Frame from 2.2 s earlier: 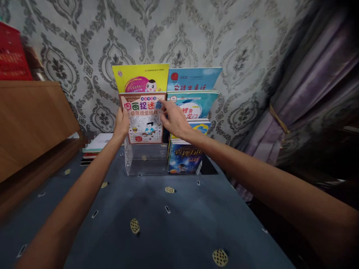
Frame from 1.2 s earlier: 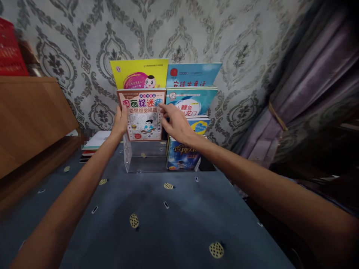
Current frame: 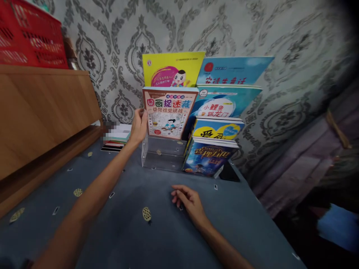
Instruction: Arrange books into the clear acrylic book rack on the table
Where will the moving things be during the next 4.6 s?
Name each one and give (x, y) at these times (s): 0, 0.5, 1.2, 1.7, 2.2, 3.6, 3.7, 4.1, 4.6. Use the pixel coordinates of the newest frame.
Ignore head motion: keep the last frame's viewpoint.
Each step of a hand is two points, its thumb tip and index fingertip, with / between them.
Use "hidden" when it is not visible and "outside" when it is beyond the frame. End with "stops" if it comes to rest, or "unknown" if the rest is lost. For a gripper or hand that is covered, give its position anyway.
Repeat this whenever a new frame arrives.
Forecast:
thin white booklet: (121, 130) (120, 132) (120, 139) (123, 186) (157, 223) (170, 227) (167, 227) stops
left hand: (145, 112)/(145, 111) (125, 137)/(123, 134) (114, 149)/(119, 147) (132, 204)/(135, 200) (135, 216)/(137, 200) (156, 223)/(163, 211) (170, 236)/(178, 222) (142, 203)/(150, 196) (139, 202)/(148, 192)
right hand: (175, 189)/(171, 188) (173, 189)/(169, 190) (173, 192)/(167, 192) (173, 194)/(167, 192) (175, 198)/(168, 194) (187, 228)/(184, 207) (186, 227)/(184, 207) (184, 224)/(181, 208) (136, 252)/(133, 240)

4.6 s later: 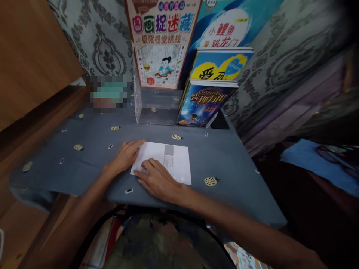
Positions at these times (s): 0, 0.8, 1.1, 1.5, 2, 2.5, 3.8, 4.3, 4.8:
thin white booklet: (163, 162) (163, 161) (163, 160) (162, 156) (165, 163) (168, 163) (166, 144) (164, 125) (165, 130)
left hand: (137, 149)/(145, 142) (183, 190)/(194, 190) (161, 175)/(167, 161) (157, 160)/(157, 146) (169, 154)/(169, 149) (170, 154)/(172, 145) (165, 144)/(170, 144) (156, 127)/(156, 124) unknown
right hand: (138, 178)/(135, 173) (194, 156)/(185, 151) (192, 160)/(184, 155) (188, 167)/(181, 161) (190, 144)/(184, 144) (185, 191)/(176, 185) (186, 144)/(190, 128) (180, 133)/(175, 135) (181, 141)/(176, 141)

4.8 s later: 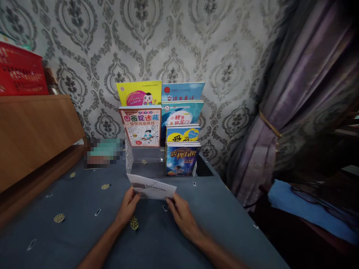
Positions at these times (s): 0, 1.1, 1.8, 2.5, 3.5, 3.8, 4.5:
thin white booklet: (152, 188) (142, 144) (146, 172) (146, 173) (139, 136) (137, 117) (140, 123)
right hand: (168, 199)/(163, 198) (162, 150)/(160, 152) (162, 182)/(161, 186) (162, 186)/(159, 187) (158, 147)/(158, 151) (157, 127)/(156, 131) (159, 130)/(155, 132)

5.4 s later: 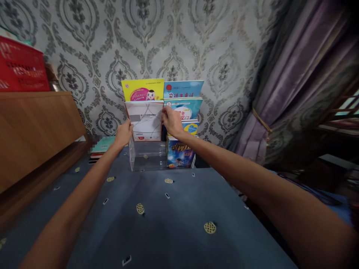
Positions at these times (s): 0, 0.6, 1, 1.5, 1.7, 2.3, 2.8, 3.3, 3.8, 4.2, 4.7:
teal paperback book: (103, 144) (103, 144) (103, 144) (103, 144) (103, 144) (103, 144) (103, 144) (112, 142) (111, 143) (111, 144) (111, 152)
left hand: (132, 126)/(133, 126) (133, 128)/(132, 132) (135, 131)/(134, 135) (132, 127)/(131, 127) (132, 127)/(132, 127) (121, 161)/(124, 164) (125, 173)/(126, 176) (115, 150)/(111, 148) (115, 151)/(113, 148) (108, 153)/(108, 151) (110, 169)/(113, 160)
right hand: (163, 114)/(159, 113) (164, 119)/(159, 121) (163, 120)/(160, 122) (163, 120)/(160, 123) (162, 120)/(159, 123) (151, 173)/(153, 178) (155, 193)/(155, 201) stops

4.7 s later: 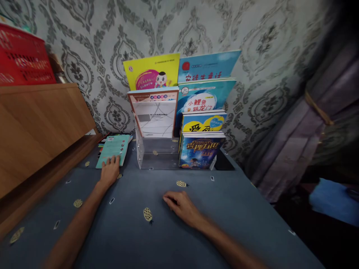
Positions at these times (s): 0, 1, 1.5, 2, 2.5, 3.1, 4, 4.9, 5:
teal paperback book: (114, 150) (114, 185) (115, 194) (122, 213) (164, 234) (165, 222) (172, 224) (173, 230) (176, 230)
left hand: (116, 165)/(120, 156) (115, 170)/(113, 165) (117, 176)/(117, 169) (124, 189)/(126, 179) (169, 201)/(171, 188) (177, 231)/(169, 206) (182, 223)/(175, 206) (183, 224)/(174, 211) (183, 223)/(174, 214)
right hand: (165, 197)/(164, 205) (164, 198)/(163, 205) (164, 199)/(162, 204) (165, 197)/(164, 199) (175, 185)/(171, 184) (178, 181)/(175, 185) (183, 187)/(181, 194) (184, 189)/(182, 197) (185, 190)/(184, 199)

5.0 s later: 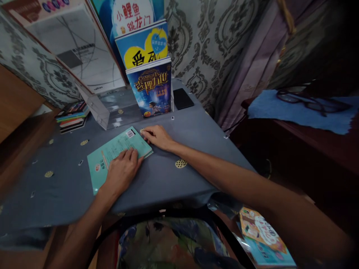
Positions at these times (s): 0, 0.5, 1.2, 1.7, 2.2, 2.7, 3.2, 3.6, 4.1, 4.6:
teal paperback book: (117, 158) (119, 153) (119, 152) (117, 155) (117, 156) (120, 158) (126, 153) (130, 146) (127, 145) (130, 143)
left hand: (141, 157)/(137, 154) (141, 154)/(137, 158) (139, 154)/(136, 157) (138, 155)/(136, 158) (141, 158)/(140, 157) (110, 152)/(108, 145) (111, 158)/(106, 160) (118, 158)/(112, 161) (135, 170)/(133, 159) (142, 163)/(141, 154)
right hand: (142, 133)/(143, 140) (149, 141)/(143, 144) (150, 144)/(143, 144) (150, 145)/(143, 145) (151, 151)/(146, 153) (148, 153)/(148, 155) (146, 129)/(144, 131) (144, 124)/(140, 124) (149, 137)/(139, 137) (152, 142)/(142, 146)

